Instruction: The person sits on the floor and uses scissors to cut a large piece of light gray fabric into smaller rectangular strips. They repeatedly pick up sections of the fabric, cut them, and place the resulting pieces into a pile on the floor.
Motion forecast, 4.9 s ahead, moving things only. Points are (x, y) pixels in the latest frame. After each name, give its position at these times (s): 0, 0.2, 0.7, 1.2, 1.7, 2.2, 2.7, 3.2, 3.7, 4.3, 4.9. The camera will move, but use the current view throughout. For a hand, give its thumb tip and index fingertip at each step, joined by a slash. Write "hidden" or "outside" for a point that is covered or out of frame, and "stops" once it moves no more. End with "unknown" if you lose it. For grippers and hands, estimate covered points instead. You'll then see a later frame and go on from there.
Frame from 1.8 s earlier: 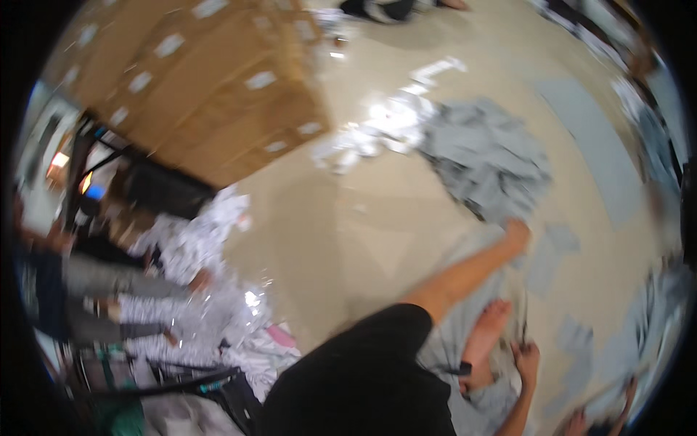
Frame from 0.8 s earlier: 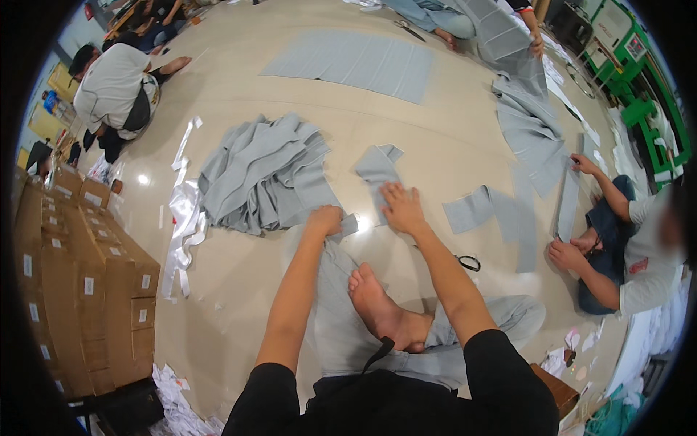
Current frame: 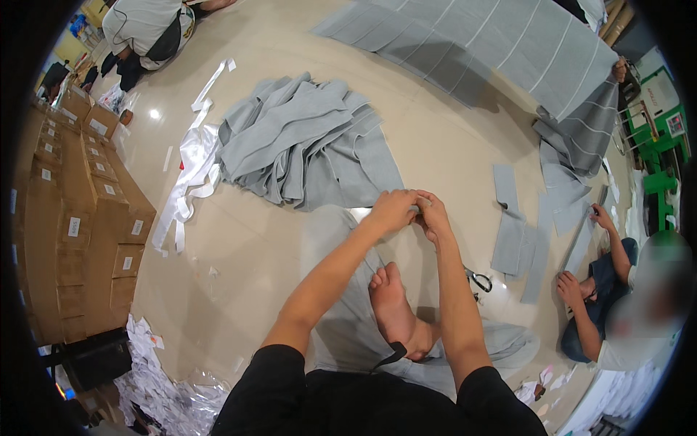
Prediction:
black tailor scissors: (472, 276) (472, 276) (472, 276) (472, 276) (472, 276) (472, 276) (466, 274) (464, 278) (467, 282) (465, 275) (456, 275)
bundle of light gray fabric: (303, 144) (292, 142) (301, 137) (288, 133) (333, 140) (322, 144) stops
gray fabric strip: (415, 209) (409, 208) (411, 185) (433, 170) (474, 179) (477, 185) (479, 195) stops
left hand: (414, 211)/(412, 197) (349, 139)/(336, 116) (233, 113)/(229, 127) (258, 140)/(236, 142) (254, 139)/(248, 133) (321, 136)/(301, 115) (431, 219)/(425, 183) (423, 222)/(415, 185) unknown
right hand: (416, 198)/(416, 193) (424, 203)/(429, 194) (378, 172)/(385, 153) (421, 187)/(435, 169) (459, 190)/(473, 177) (481, 239)/(487, 225) (473, 302)/(480, 288) (461, 302)/(470, 291) (461, 292)/(464, 301) (455, 276)/(460, 290) (449, 282)/(452, 296)

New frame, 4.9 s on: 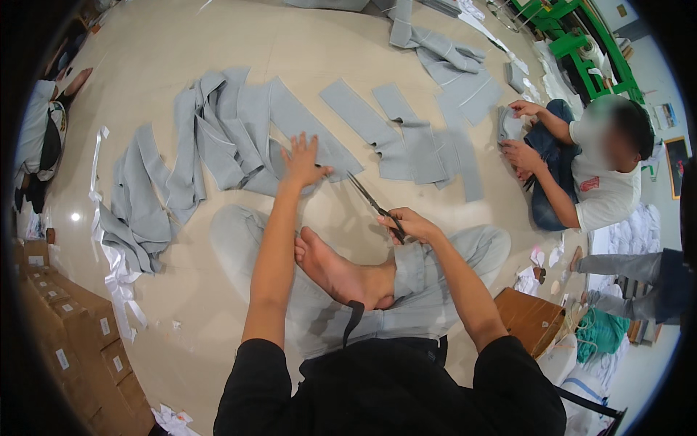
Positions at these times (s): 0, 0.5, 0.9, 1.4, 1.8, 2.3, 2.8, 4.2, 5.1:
black tailor scissors: (378, 208) (355, 213) (358, 213) (310, 117) (384, 128) (361, 136) (341, 128) (344, 84) (328, 202)
gray fabric strip: (365, 123) (365, 123) (365, 123) (365, 123) (361, 102) (387, 102) stops
gray fabric strip: (311, 129) (311, 129) (311, 129) (315, 134) (395, 130) (416, 135) stops
gray fabric strip: hidden hidden hidden hidden (283, 162) (277, 151) (298, 137) (345, 143) (345, 121)
gray fabric strip: hidden hidden hidden hidden hidden hidden hidden (306, 141) (286, 130)
left hand: (331, 178)/(314, 138) (299, 199)/(277, 151) unknown
right hand: (378, 219)/(391, 231) (353, 223)/(370, 235) (361, 230)/(380, 233) (301, 139)/(321, 131) (374, 142)/(393, 131) (349, 154)/(361, 149) (327, 150)/(339, 150) (330, 99)/(353, 101) (328, 207)/(333, 228)

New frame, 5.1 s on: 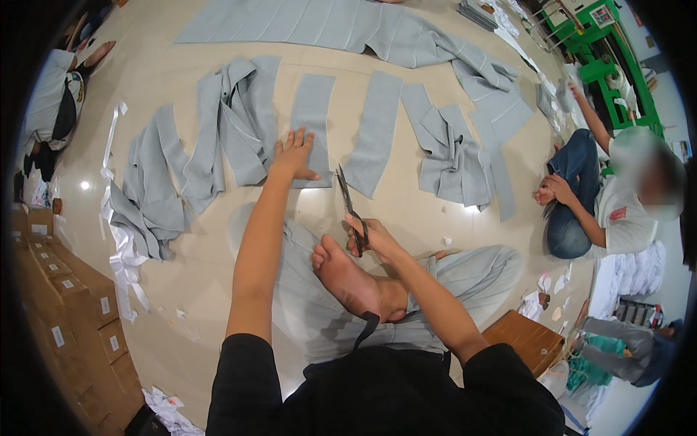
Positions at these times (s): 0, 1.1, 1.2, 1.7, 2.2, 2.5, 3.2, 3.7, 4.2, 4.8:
black tailor scissors: (350, 209) (365, 198) (338, 213) (324, 201) (322, 160) (345, 143) (326, 139) (331, 143) (320, 105) (340, 171)
gray fabric strip: (311, 129) (324, 131) (324, 131) (324, 131) (324, 131) (335, 122) (353, 122) stops
gray fabric strip: hidden (272, 111) (272, 111) (272, 116) (271, 115) (268, 110) (292, 116) (312, 116) (309, 123) (325, 126)
gray fabric strip: hidden hidden hidden hidden hidden hidden hidden (301, 159) (297, 152) (277, 137)
left hand: (314, 182)/(310, 134) (293, 149)/(284, 135) (279, 168)/(272, 154) (287, 181)/(281, 163) (287, 175)/(282, 155) (292, 163)/(292, 153) (279, 135)/(275, 126) (295, 136)/(286, 136) (293, 131)/(286, 134) (286, 183)/(277, 140)
right hand: (349, 214)/(351, 235) (360, 204)/(369, 220) (344, 210)/(352, 235) (322, 189)/(333, 218) (313, 189)/(339, 188) (341, 169)/(363, 157) (315, 162)/(336, 147) (324, 167)/(350, 152) (309, 132)/(336, 118) (331, 187)/(349, 191)

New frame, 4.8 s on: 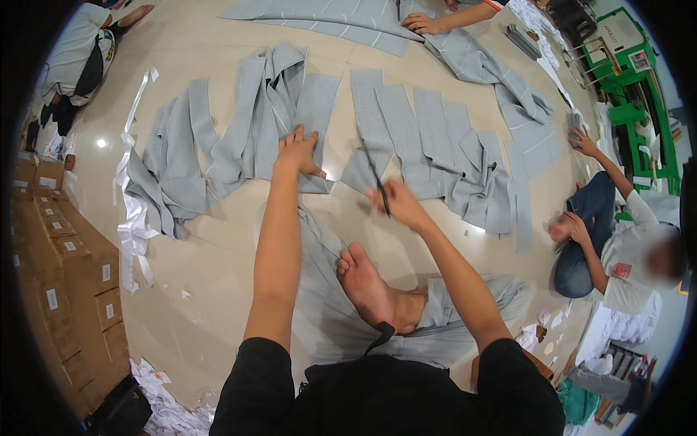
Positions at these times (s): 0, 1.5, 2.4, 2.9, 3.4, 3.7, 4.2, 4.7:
black tailor scissors: (377, 179) (413, 150) (346, 202) (346, 194) (380, 122) (443, 145) (443, 154) (335, 195)
gray fabric strip: (370, 129) (370, 129) (370, 129) (370, 129) (374, 107) hidden hidden hidden
gray fabric strip: (316, 131) (334, 120) (338, 125) (338, 125) (352, 116) (405, 133) (410, 139) (410, 139)
gray fabric strip: hidden hidden hidden hidden hidden (296, 97) (335, 111) (338, 111)
left hand: (318, 179)/(316, 134) (375, 182)/(363, 157) (305, 183)/(305, 160) (306, 184)/(305, 162) (320, 143)/(314, 124) (326, 103)/(302, 91) (392, 108)/(373, 95) (275, 146)/(274, 128)
right hand: (367, 193)/(382, 199) (400, 171)/(421, 175) (343, 209)/(355, 225) (342, 210)/(362, 216) (365, 138)/(385, 138) (429, 163)/(445, 165) (425, 171)/(436, 172) (338, 204)/(352, 218)

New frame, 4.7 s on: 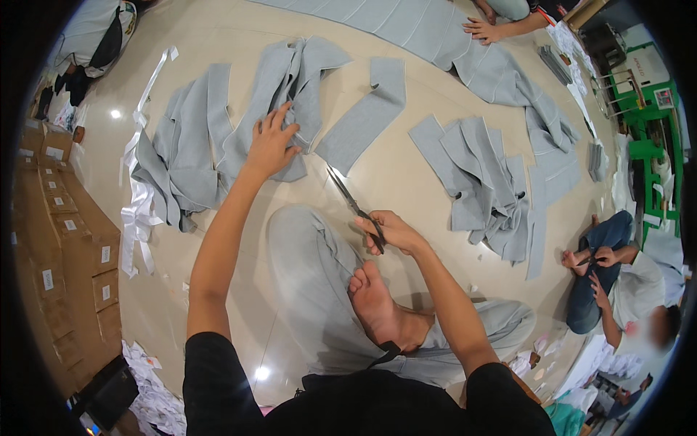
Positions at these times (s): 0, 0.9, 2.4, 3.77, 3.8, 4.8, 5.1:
black tailor scissors: (355, 207) (330, 194) (398, 95) (376, 197) (376, 196) (345, 206) (382, 216)
bundle of light gray fabric: (231, 129) (232, 133) (230, 128) (207, 149) stops
gray fabric strip: (367, 117) (367, 117) (416, 113) (420, 131) stops
gray fabric strip: hidden (309, 97) (355, 117) (337, 132) stops
left hand: (296, 147)/(297, 128) (276, 140)/(278, 126) (334, 99)/(332, 83) (308, 150)/(311, 140) (300, 149)/(305, 139) (281, 159)/(285, 149) (315, 139)/(317, 133)
right hand: (357, 218)/(369, 233) (335, 195)/(341, 217) (383, 113)/(397, 119) (376, 205)/(376, 223) (375, 203)/(376, 221) (345, 217)/(360, 232) (386, 230)/(392, 244)

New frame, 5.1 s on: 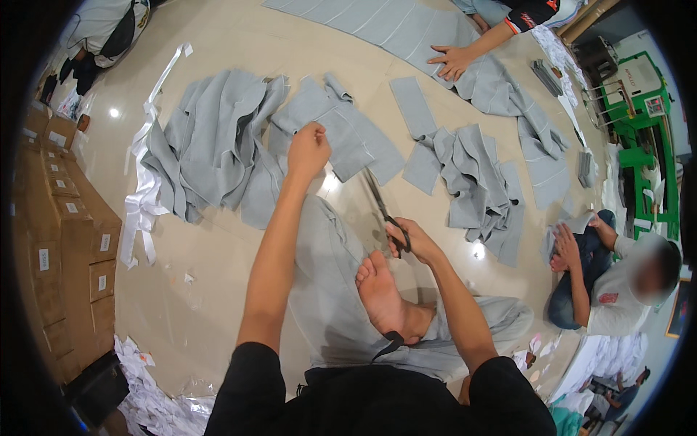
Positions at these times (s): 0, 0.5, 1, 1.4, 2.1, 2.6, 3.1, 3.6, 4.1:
black tailor scissors: (383, 210) (457, 240) (457, 240) (434, 229) (326, 199) (316, 193) (345, 158) (358, 126) (450, 177)
bundle of light gray fabric: (216, 144) (216, 144) (216, 144) (216, 144) (214, 145) (216, 145) (220, 142) (219, 142) (229, 137)
gray fabric strip: (346, 133) (395, 143) (424, 158) (424, 158) (424, 158) (424, 158) (424, 158) (424, 158) hidden
gray fabric strip: hidden (308, 124) (308, 124) (315, 131) (315, 124) (315, 124) (315, 124) (356, 120) (411, 152)
gray fabric strip: hidden hidden hidden hidden hidden hidden hidden (273, 121) (299, 112)
left hand: (322, 137)/(324, 132) (418, 177)/(405, 152) (353, 143)/(365, 135) (328, 144)/(328, 112) (268, 191)/(255, 193) (249, 183)/(248, 185) (253, 187)/(249, 198) (272, 147)/(263, 151) (309, 107)/(302, 115)
right hand: (388, 223)/(393, 237) (464, 253)/(450, 263) (460, 254)/(449, 262) (435, 241)/(429, 252) (330, 192)/(351, 214) (320, 189)/(341, 209) (344, 183)/(364, 177) (356, 150)/(376, 139) (437, 191)/(451, 184)

